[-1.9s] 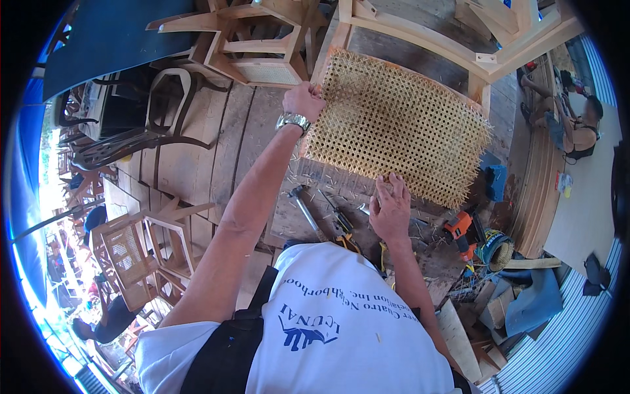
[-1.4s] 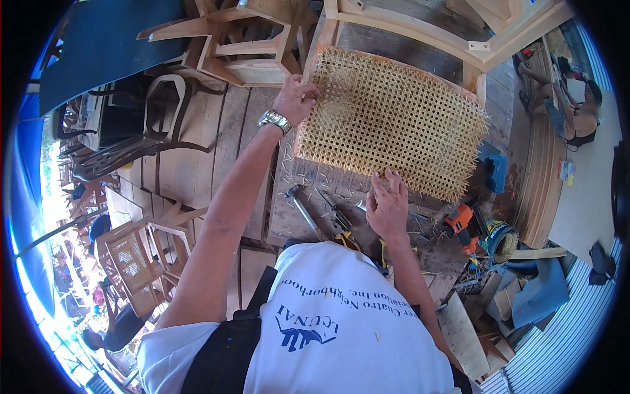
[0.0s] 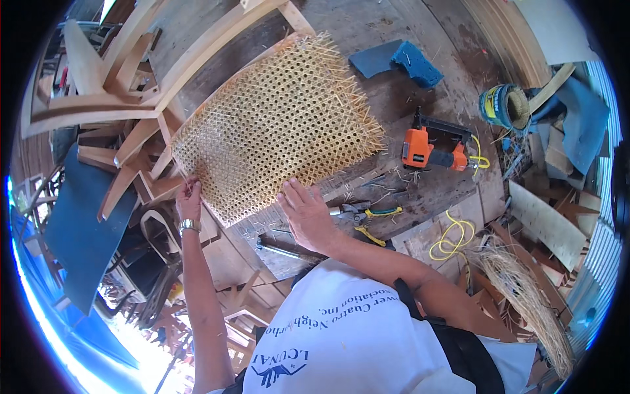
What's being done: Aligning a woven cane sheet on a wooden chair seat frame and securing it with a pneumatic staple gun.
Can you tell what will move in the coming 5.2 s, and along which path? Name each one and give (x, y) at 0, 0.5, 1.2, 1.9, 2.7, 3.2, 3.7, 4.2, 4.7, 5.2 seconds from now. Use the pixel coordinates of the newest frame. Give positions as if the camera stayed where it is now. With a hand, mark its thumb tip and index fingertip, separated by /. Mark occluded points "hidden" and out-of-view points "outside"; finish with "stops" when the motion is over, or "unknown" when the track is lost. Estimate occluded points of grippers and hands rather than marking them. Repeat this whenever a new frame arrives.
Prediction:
woven cane sheet: (273, 128) (271, 128) (262, 135) (265, 133) (265, 131) (263, 133) (267, 133) (268, 130) (261, 134) (262, 133)
left hand: (197, 182)/(195, 176) (193, 186)/(191, 181) (210, 175)/(207, 167) (221, 184)/(207, 163) (220, 185)/(206, 164) (222, 183)/(209, 165) (206, 161)/(199, 167) (208, 159)/(202, 164) stops
right hand: (290, 218)/(282, 195) (288, 223)/(279, 198) (307, 209)/(291, 187) (308, 206)/(292, 186) (306, 205)/(291, 185) (306, 206)/(292, 186) (303, 208)/(290, 188) (306, 206)/(292, 187) stops

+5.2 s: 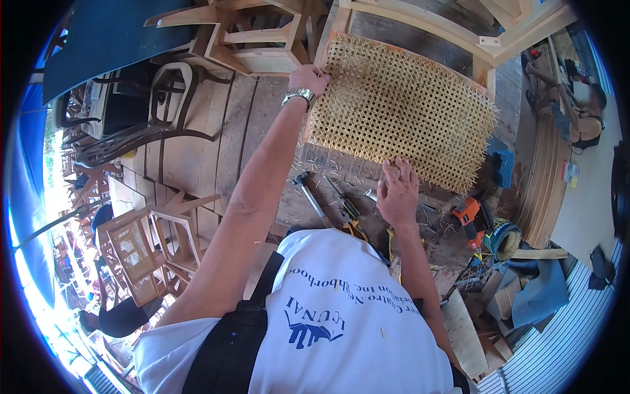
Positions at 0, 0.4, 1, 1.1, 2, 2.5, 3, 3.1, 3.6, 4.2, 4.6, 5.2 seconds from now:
left hand: (329, 77)/(319, 79) (329, 80)/(320, 73) (326, 126)/(324, 76) (324, 130)/(324, 76) (312, 126)/(318, 76) (319, 112)/(322, 77) (321, 111)/(324, 79) (321, 111)/(324, 79) (322, 111)/(324, 79) (324, 113)/(329, 76) (323, 112)/(331, 74) (326, 110)/(334, 73)

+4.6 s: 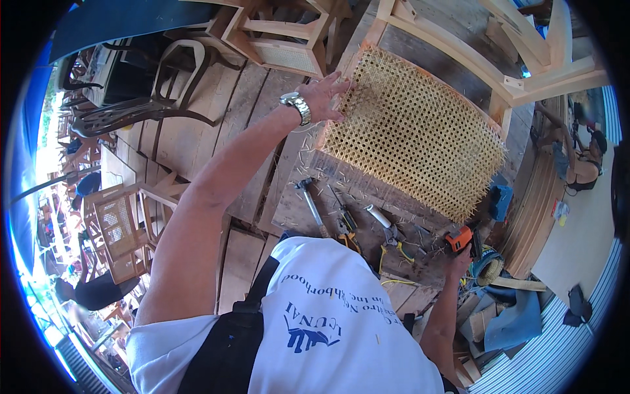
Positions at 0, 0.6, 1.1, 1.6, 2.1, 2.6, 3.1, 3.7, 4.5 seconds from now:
woven cane sheet: (411, 130) (411, 127) (400, 134) (400, 137) (398, 138) (404, 125) (421, 133) (425, 139) (409, 133)
orange pneumatic staple gun: (461, 241) (467, 242) (401, 111) (386, 93) (379, 94) (410, 151) (448, 286) (433, 266) (434, 269)
left hand: (338, 120)/(353, 84) (341, 120)/(356, 83) (348, 122)/(362, 84) (355, 122)/(368, 88) (354, 121)/(370, 87) (354, 120)/(360, 77) (344, 149)/(325, 115) (438, 218)/(453, 180) (445, 224)/(456, 186)
right hand: (450, 254)/(472, 243) (457, 256)/(462, 245) (415, 136)/(426, 132) (409, 120)/(411, 106) (403, 119)/(405, 107) (421, 178)/(427, 161) (437, 288)/(446, 283) (429, 268)/(440, 261) (487, 165)/(486, 166)

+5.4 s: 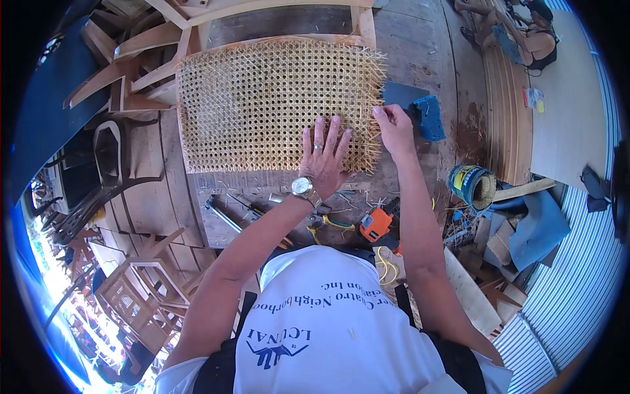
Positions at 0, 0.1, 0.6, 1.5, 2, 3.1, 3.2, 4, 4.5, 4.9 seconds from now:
left hand: (352, 175)/(348, 129) (352, 174)/(348, 131) (363, 172)/(354, 131) (358, 183)/(346, 139) (315, 191)/(296, 157) (319, 187)/(302, 151) (319, 187)/(302, 151) (324, 188)/(308, 151) (310, 189)/(298, 154) (252, 182)/(230, 154)
right hand: (375, 109)/(379, 113) (379, 120)/(384, 120) (394, 259)/(404, 239) (386, 193)/(397, 180) (361, 142)/(381, 136) (366, 137)/(384, 129) (364, 139)/(382, 129) outside/(299, 393) (318, 186)/(318, 158) (321, 183)/(322, 156)

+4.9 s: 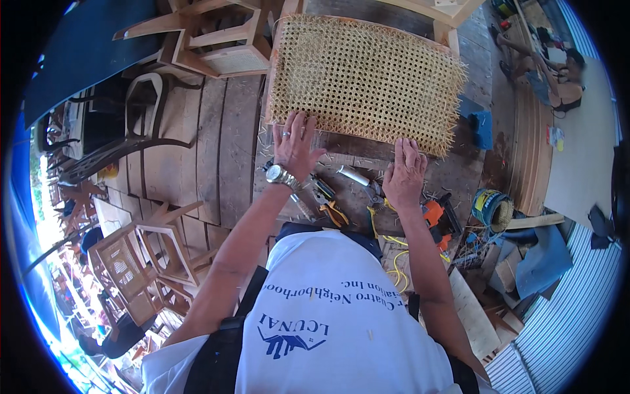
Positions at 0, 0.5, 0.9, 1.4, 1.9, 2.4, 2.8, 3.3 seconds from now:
left hand: (326, 150)/(315, 116) (351, 154)/(342, 120) (365, 167)/(365, 131) (343, 166)/(335, 126) (337, 162)/(334, 126) (340, 163)/(334, 128) (350, 161)/(350, 132) (356, 145)/(366, 130)

